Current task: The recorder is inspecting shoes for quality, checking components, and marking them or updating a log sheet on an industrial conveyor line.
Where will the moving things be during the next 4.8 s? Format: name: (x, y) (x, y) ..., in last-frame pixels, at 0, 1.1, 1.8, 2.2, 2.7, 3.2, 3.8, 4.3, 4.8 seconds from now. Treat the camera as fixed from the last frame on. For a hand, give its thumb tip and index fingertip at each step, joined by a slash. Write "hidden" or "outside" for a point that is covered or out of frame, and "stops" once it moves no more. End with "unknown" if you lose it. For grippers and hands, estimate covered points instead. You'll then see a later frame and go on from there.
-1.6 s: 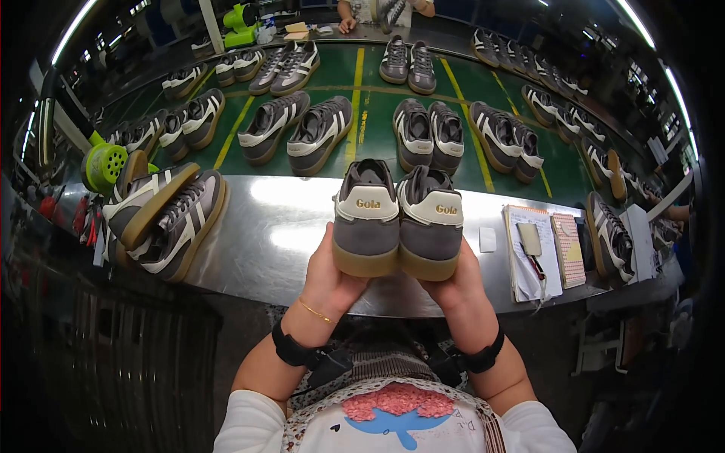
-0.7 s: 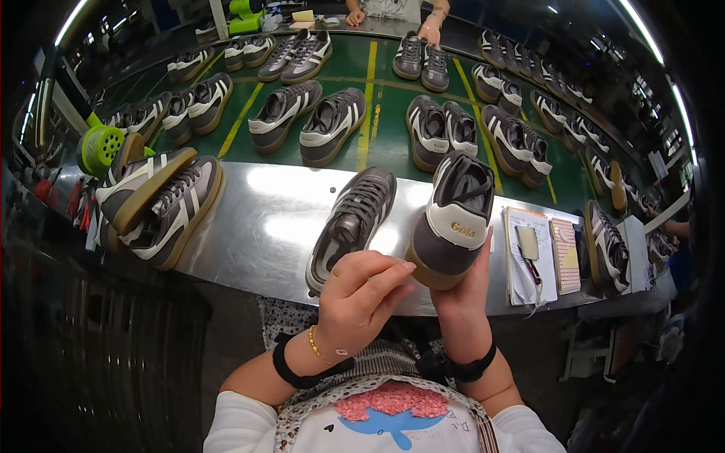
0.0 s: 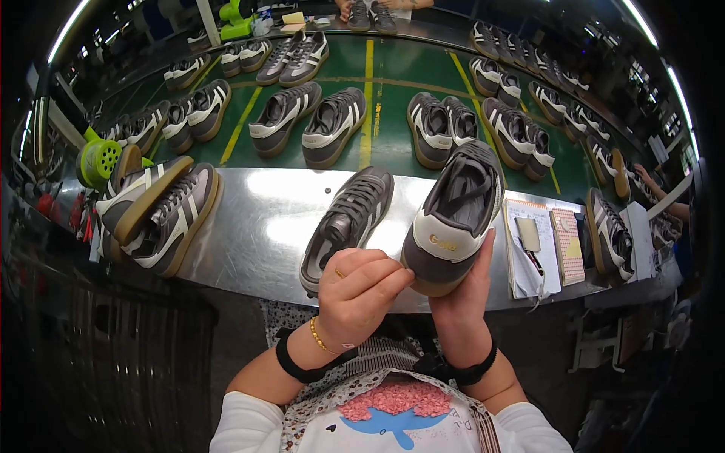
grey Gola sneaker: (347, 226) (347, 226) (347, 226) (347, 226) (312, 219) (267, 191) stops
grey Gola sneaker: (455, 215) (463, 205) (464, 203) (454, 203) (374, 218) (362, 209) (362, 183) (259, 197) (249, 230)
small white card: (510, 238) (510, 238) (510, 238) (510, 238) (510, 238) (510, 238) (510, 238) (461, 225) (422, 214)
left hand: (399, 279)/(406, 271) (386, 277)/(380, 267) (371, 291)/(369, 283) (347, 290)/(343, 258) (313, 255)/(299, 228) (280, 241)/(277, 240) (265, 237)/(263, 245) (268, 253)/(252, 217) (249, 270)/(272, 212)
right hand: (493, 231)/(455, 210) (494, 242)/(470, 211) (486, 213)/(468, 193) (472, 214)/(451, 196) (402, 243)/(410, 222) (367, 257)/(353, 210) (362, 148)/(356, 144) (268, 214)/(253, 171) (417, 228)/(440, 208)

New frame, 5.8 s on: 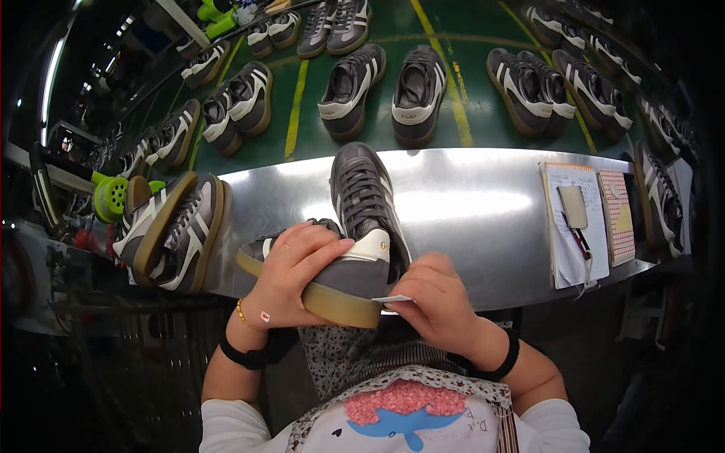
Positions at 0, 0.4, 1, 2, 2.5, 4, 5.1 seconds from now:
grey Gola sneaker: (366, 204) (366, 204) (366, 204) (366, 204) (392, 202) (630, 109) (630, 109)
grey Gola sneaker: (323, 272) (315, 271) (311, 267) (310, 249) (346, 227) (647, 110) (647, 110)
small white card: (392, 299) (383, 300) (376, 294) (459, 236) stops
grey Gola sneaker: (580, 88) (580, 88) (580, 88) (580, 88) (580, 88) (593, 83) (276, 259)
grey Gola sneaker: (609, 104) (609, 104) (609, 104) (609, 104) (609, 104) (615, 89) (293, 251)
left hand: (346, 311)/(350, 245) (337, 308)/(340, 244) (333, 304)/(335, 242) (334, 292)/(327, 266) (329, 269)/(313, 232) (282, 272)/(268, 257) (286, 281)/(259, 233)
right hand: (386, 305)/(393, 293) (376, 303)/(383, 295) (365, 298)/(369, 291) (457, 253)/(485, 196) (406, 289)/(406, 250) (611, 127)/(612, 110) (282, 326)/(302, 299)

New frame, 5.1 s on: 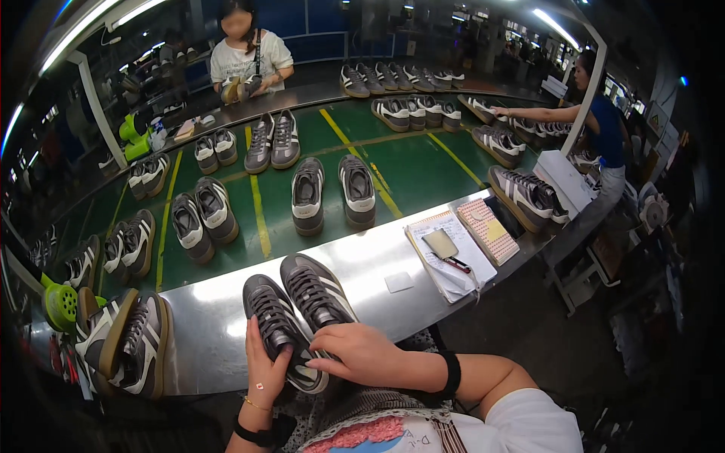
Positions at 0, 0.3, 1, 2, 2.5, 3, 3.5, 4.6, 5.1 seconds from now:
grey Gola sneaker: (281, 331) (281, 333) (272, 330) (252, 332) (251, 334) (228, 317) (224, 315) (226, 322) (226, 325)
grey Gola sneaker: (318, 297) (323, 311) (331, 304) (305, 310) (307, 311) (296, 296) (283, 298) (268, 306) (258, 297)
left hand: (291, 349)/(255, 317) (288, 364)/(258, 337) (267, 357)/(276, 342) (238, 353)/(226, 329) (223, 340)/(232, 330) (209, 327)/(227, 311) (207, 326)/(219, 313) (204, 344)/(189, 325) (225, 364)/(212, 342)
right hand: (317, 366)/(322, 342) (355, 336)/(349, 299) (350, 337)/(335, 322) (331, 320)/(329, 298) (321, 306)/(318, 296) (308, 294)/(284, 297) (298, 291)/(267, 294) (282, 316)/(285, 303) (267, 374)/(259, 346)

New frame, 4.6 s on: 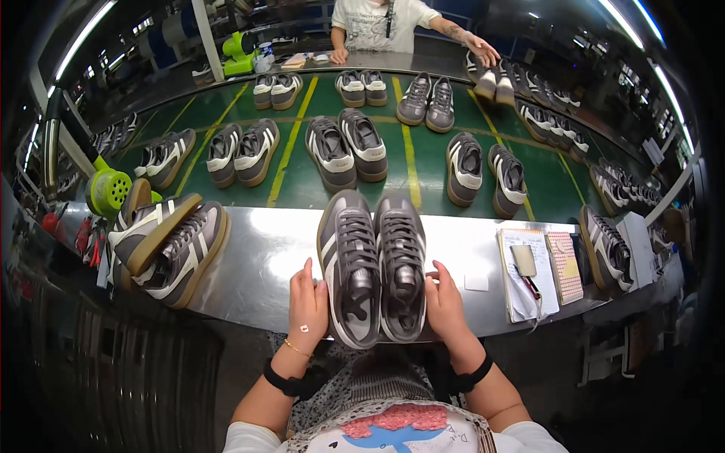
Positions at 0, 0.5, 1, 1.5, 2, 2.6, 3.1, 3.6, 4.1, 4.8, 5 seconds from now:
grey Gola sneaker: (348, 266) (358, 269) (519, 147) (537, 156) stops
grey Gola sneaker: (400, 263) (404, 249) (546, 146) (563, 161) stops
grey Gola sneaker: (463, 168) (463, 168) (463, 168) (463, 168) (460, 163) (336, 269) (316, 269) (304, 266) (298, 269) (279, 257) (289, 251)
grey Gola sneaker: (507, 179) (507, 179) (507, 179) (507, 174) (490, 183) (386, 268) (390, 272) (381, 268) (355, 272) (375, 259) (367, 251)
left hand: (318, 284)/(307, 259) (333, 313)/(325, 284) (311, 306)/(307, 296) (303, 307)/(301, 300) (302, 308)/(299, 301) (323, 308)/(309, 263) (297, 302)/(307, 280) (275, 293)/(301, 282) (288, 316)/(278, 268) (251, 254)/(279, 251) (260, 250)/(285, 242)
right hand: (430, 278)/(429, 266) (395, 336)/(397, 304) (540, 199)/(546, 175) (505, 213)/(495, 183) (459, 190)/(476, 179) (390, 302)/(424, 259) (390, 312)/(390, 284) (380, 309)/(377, 283) (351, 319)/(364, 269) (389, 255)/(358, 248) (378, 249)/(349, 240)

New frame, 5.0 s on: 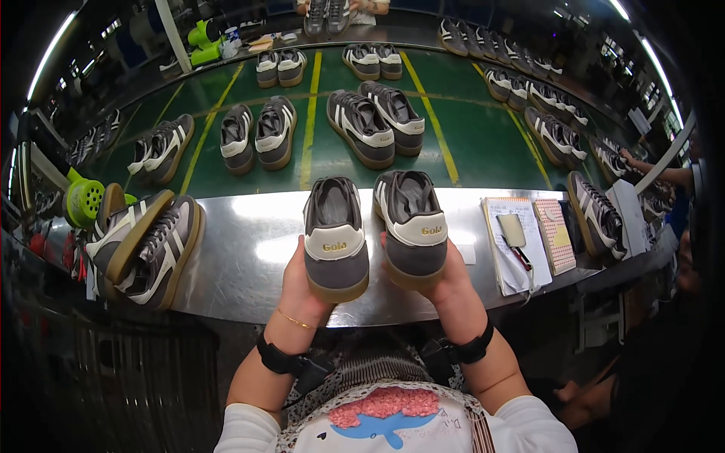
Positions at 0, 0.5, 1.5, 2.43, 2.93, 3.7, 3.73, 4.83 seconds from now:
grey Gola sneaker: (335, 236) (330, 232) (370, 215) (490, 118) stops
grey Gola sneaker: (410, 226) (394, 226) (418, 191) (521, 120) stops
grey Gola sneaker: (360, 128) (360, 128) (360, 128) (352, 131) (295, 246) (276, 256) (275, 255) (237, 247)
grey Gola sneaker: (393, 117) (393, 117) (393, 117) (390, 123) (342, 233) (353, 247) (352, 246) (359, 238)
left hand: (313, 240)/(340, 228) (299, 231)/(328, 221) (287, 287)/(288, 273) (281, 296)/(280, 288) (279, 285)/(266, 252) (265, 292)/(278, 274) (263, 291)/(278, 274) (208, 303)/(211, 266)
right hand: (431, 225)/(402, 219) (418, 222)/(385, 217) (417, 301)/(427, 264) (364, 169)/(372, 145) (352, 257)/(381, 212) (349, 295)/(350, 264) (348, 296)/(349, 264) (388, 276)/(373, 257)

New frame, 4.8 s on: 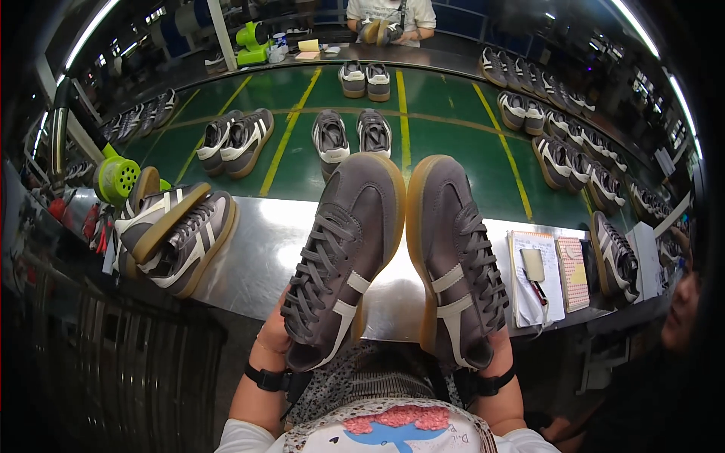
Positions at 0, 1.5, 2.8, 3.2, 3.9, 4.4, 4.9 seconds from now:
grey Gola sneaker: (343, 258) (292, 238) (71, 257) (215, 244) (272, 295) (270, 268) (274, 271)
grey Gola sneaker: (457, 260) (401, 238) (336, 259) (362, 267) (339, 266) hidden hidden
left hand: (306, 312)/(311, 274) (304, 311)/(299, 269) (81, 281)/(65, 269) (217, 318)/(201, 276) (300, 268)/(301, 255) (308, 256)/(315, 247) (305, 255)/(314, 247)
right hand: (481, 295)/(462, 278) (433, 317)/(437, 284) (407, 313)/(413, 262) (405, 278)/(404, 254) (386, 248)/(381, 230) (331, 225)/(328, 209) (329, 224)/(324, 213)

